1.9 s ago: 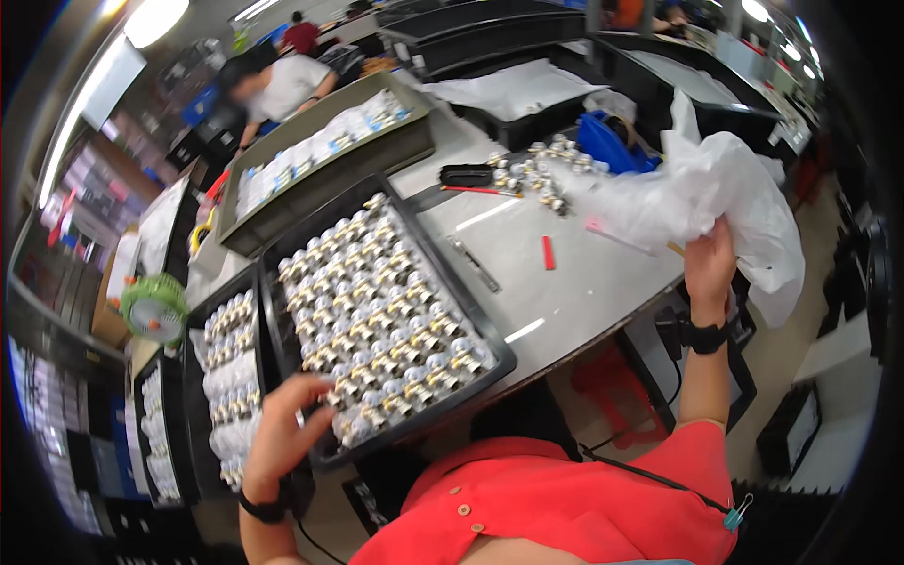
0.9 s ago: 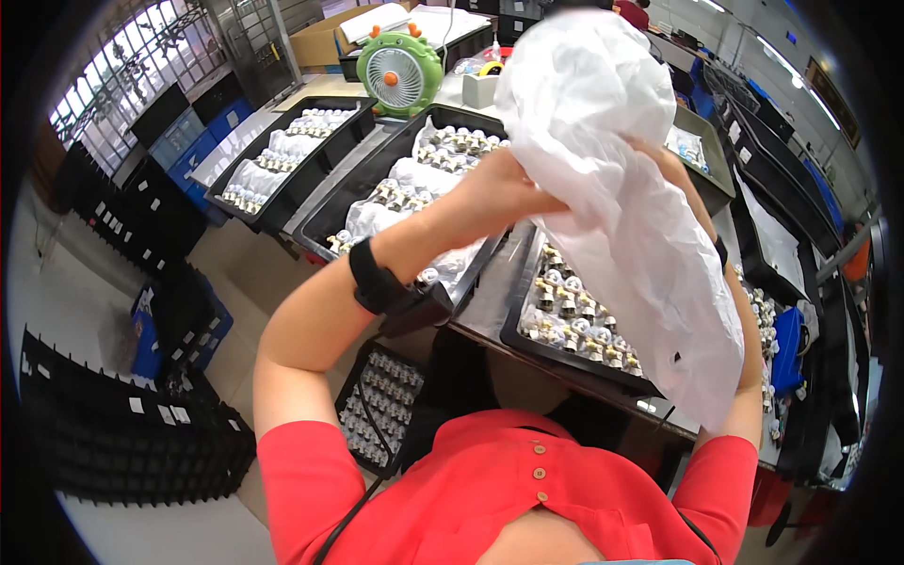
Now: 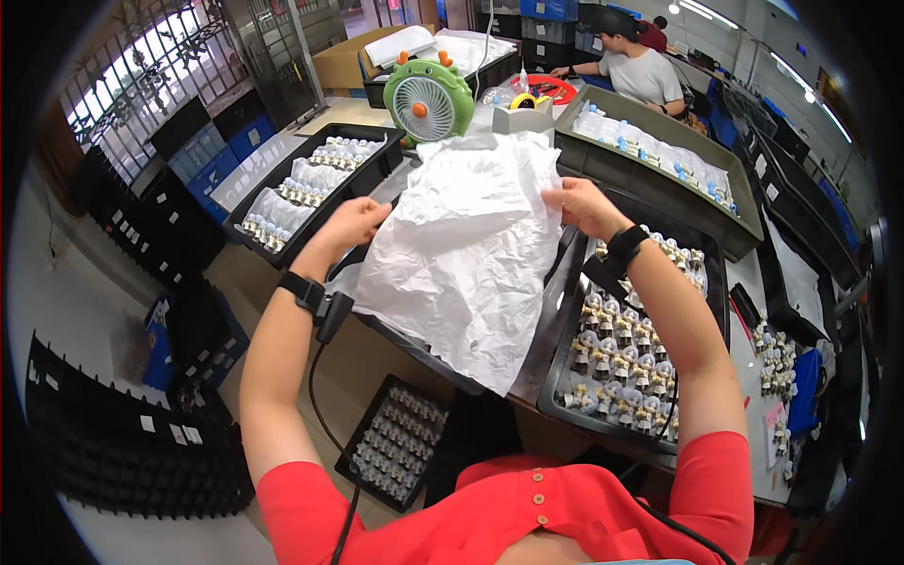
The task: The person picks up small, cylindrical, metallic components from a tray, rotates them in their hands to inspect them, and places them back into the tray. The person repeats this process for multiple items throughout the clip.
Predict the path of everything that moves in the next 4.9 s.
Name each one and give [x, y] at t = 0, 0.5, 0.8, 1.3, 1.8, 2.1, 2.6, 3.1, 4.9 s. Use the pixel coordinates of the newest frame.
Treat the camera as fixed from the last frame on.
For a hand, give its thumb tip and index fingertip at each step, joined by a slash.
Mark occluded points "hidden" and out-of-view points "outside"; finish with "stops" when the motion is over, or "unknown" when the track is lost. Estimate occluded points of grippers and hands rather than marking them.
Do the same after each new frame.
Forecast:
white tissue paper sheet: [463, 254] [465, 247] [466, 227] [472, 234] [466, 250] [466, 252] [468, 250] [470, 252] [439, 253]
left hand: [396, 207]/[391, 220] [427, 227]/[425, 197] [373, 177]/[370, 145] [379, 214]/[383, 190] [507, 263]/[499, 220] [507, 241]/[496, 212] [502, 221]/[490, 180] [518, 233]/[504, 183] [443, 295]/[443, 282]
right hand: [541, 196]/[540, 187] [538, 225]/[522, 186] [554, 201]/[542, 183] [545, 248]/[535, 237] [551, 205]/[553, 182] [559, 205]/[563, 195] [575, 202]/[575, 203] [548, 227]/[544, 202] [546, 273]/[532, 237]

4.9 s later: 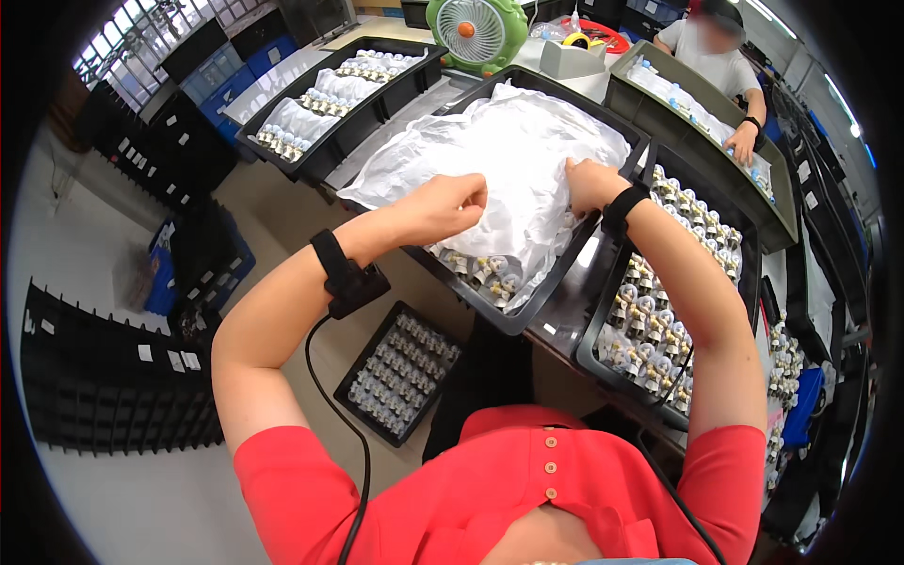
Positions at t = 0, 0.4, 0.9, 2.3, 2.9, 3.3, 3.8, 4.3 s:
white tissue paper sheet: [497, 169] [492, 169] [479, 173] [496, 190] [510, 217] stops
small white and gold figurine: hidden [582, 182] [545, 155] [593, 172] [603, 171] [599, 171] [592, 169] [583, 173]
left hand: [480, 222]/[480, 208] [478, 221]/[479, 217] [466, 258]/[503, 230] [419, 253]/[431, 220] [533, 163]/[544, 148] [595, 183]/[598, 163] [586, 183]/[589, 167] [578, 171]/[566, 159]
right hand: [585, 216]/[573, 176] [592, 204]/[582, 170] [546, 165]/[543, 141] [598, 185]/[595, 154] [629, 160]/[626, 131] [703, 278]/[702, 240] [684, 290]/[682, 262] [683, 287]/[678, 262]

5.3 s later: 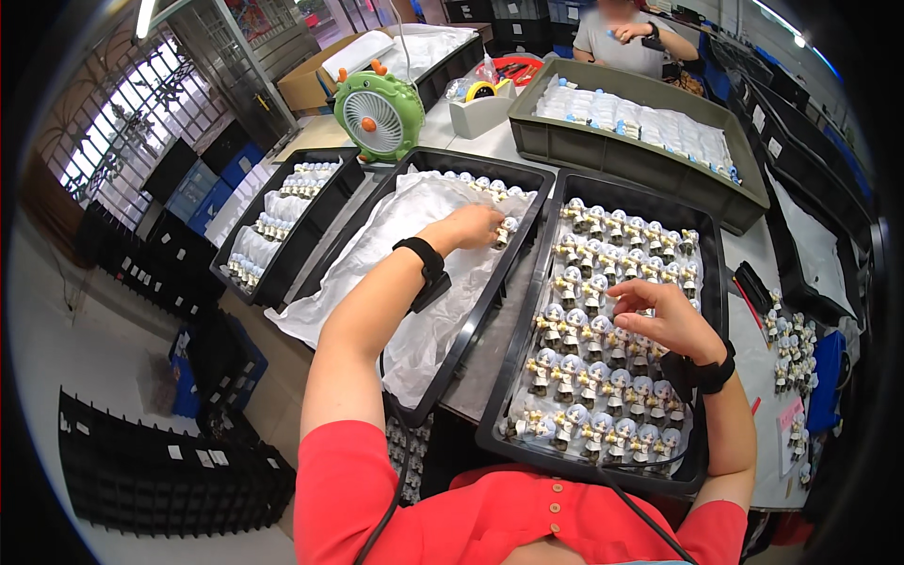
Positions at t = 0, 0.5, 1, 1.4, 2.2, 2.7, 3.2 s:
white tissue paper sheet: [431, 311] [431, 311] [434, 279] [435, 280] [426, 281] stops
left hand: [493, 238]/[497, 224] [498, 226]/[508, 217] [473, 223]/[472, 211] [464, 215]/[461, 211] [445, 208]/[430, 204] [444, 203]/[428, 198] [432, 202]/[420, 200]

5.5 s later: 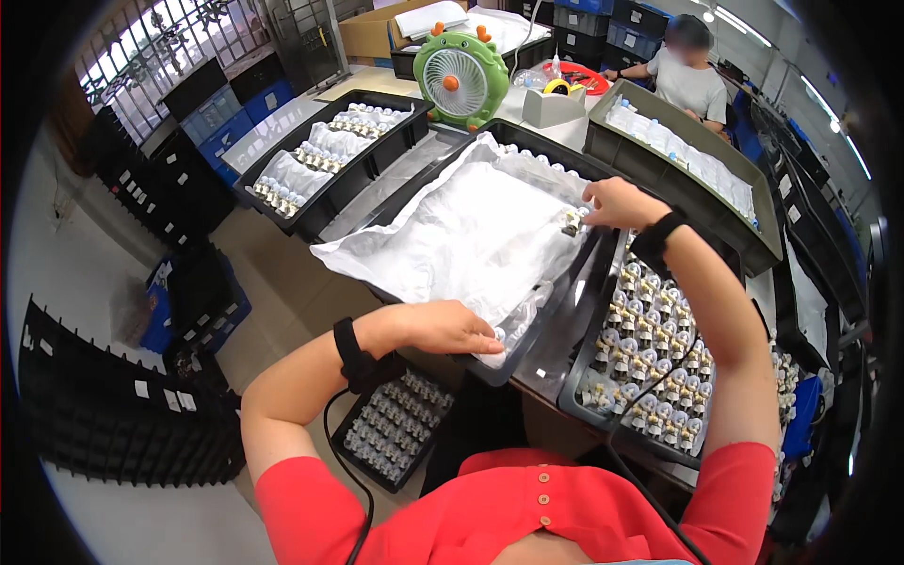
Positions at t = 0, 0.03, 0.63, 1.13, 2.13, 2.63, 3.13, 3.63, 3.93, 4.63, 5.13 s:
white tissue paper sheet: [466, 240] [466, 239] [455, 239] [495, 228] stops
small white and gold figurine: [630, 312] [630, 312] [630, 312] [630, 312] [630, 312] [630, 312] [626, 310] [626, 315] [637, 299] [648, 272] [658, 275]
left hand: [501, 352]/[488, 340] [501, 352]/[489, 341] [496, 358]/[486, 335] [488, 273]/[483, 249] [476, 279]/[488, 237] [675, 260]/[678, 248] [703, 244]/[707, 234] [648, 271]/[648, 258] [647, 270]/[643, 247] [649, 289]/[650, 240] [648, 270]/[648, 254]
right hand: [588, 224]/[590, 202] [585, 227]/[589, 204] [581, 235]/[588, 204] [577, 233]/[581, 201] [678, 309]/[677, 280] [633, 325]/[632, 295] [620, 330]/[627, 297] [624, 332]/[628, 300] [631, 321]/[638, 279] [642, 314]/[661, 255] [646, 309]/[679, 246]

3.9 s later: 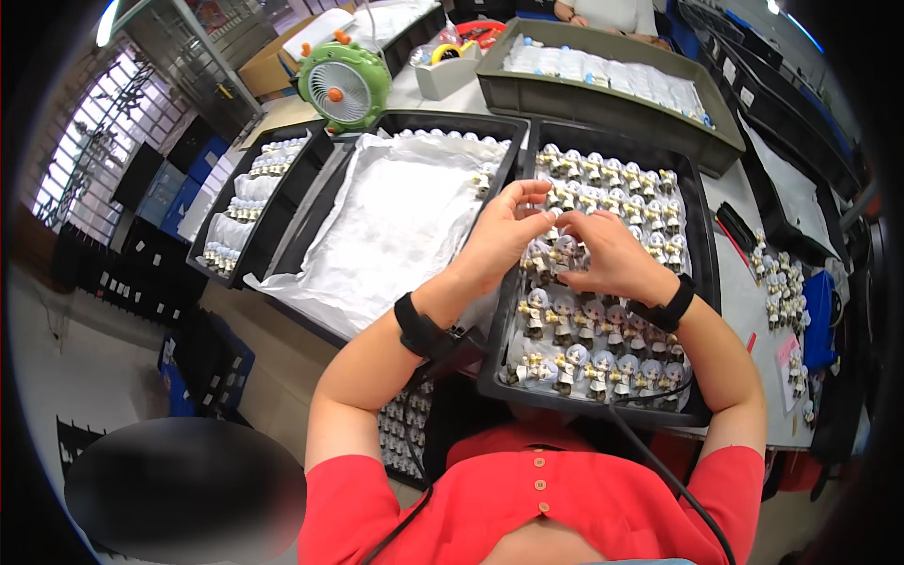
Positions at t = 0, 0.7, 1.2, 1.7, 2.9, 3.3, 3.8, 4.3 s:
small white and gold figurine: [566, 250] [558, 219] [572, 218] [567, 229] [462, 166] [459, 181] stops
left hand: [557, 217]/[553, 191] [563, 239]/[555, 181] [553, 217]/[558, 197] [543, 203]/[582, 207] [472, 171]/[456, 164] [462, 179]/[451, 169] [469, 182]/[453, 165] [480, 150]/[468, 137]
right hand: [568, 276]/[562, 227] [566, 268]/[566, 195] [567, 262]/[580, 179] [556, 277]/[575, 174] [574, 227]/[574, 206] [574, 224]/[573, 211] [575, 225]/[574, 216] [562, 316]/[557, 281]

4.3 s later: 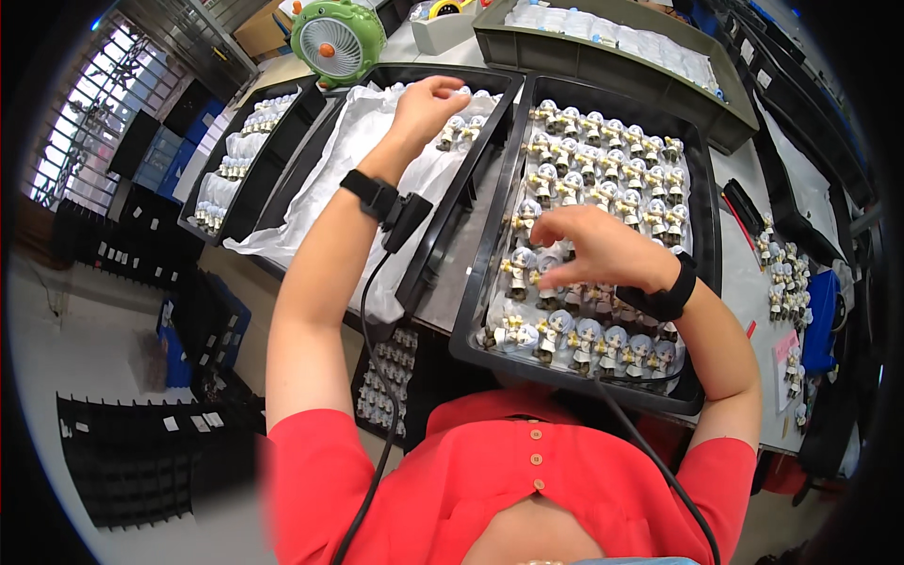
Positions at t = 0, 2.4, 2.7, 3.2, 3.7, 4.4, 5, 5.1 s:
small white and gold figurine: [547, 271] [565, 182] [560, 178] [558, 171] [547, 155] stops
left hand: [471, 101]/[460, 89] [540, 166]/[573, 169] [537, 163]/[570, 160] [537, 156]/[571, 153] [521, 149]/[548, 139] [528, 154]/[539, 129] stops
right hand: [549, 278]/[546, 240] [543, 234]/[561, 133] [545, 232]/[552, 143] [551, 223]/[559, 139] [553, 200]/[575, 174] [578, 179]/[586, 153] [577, 181]/[581, 158] [576, 184]/[581, 159]

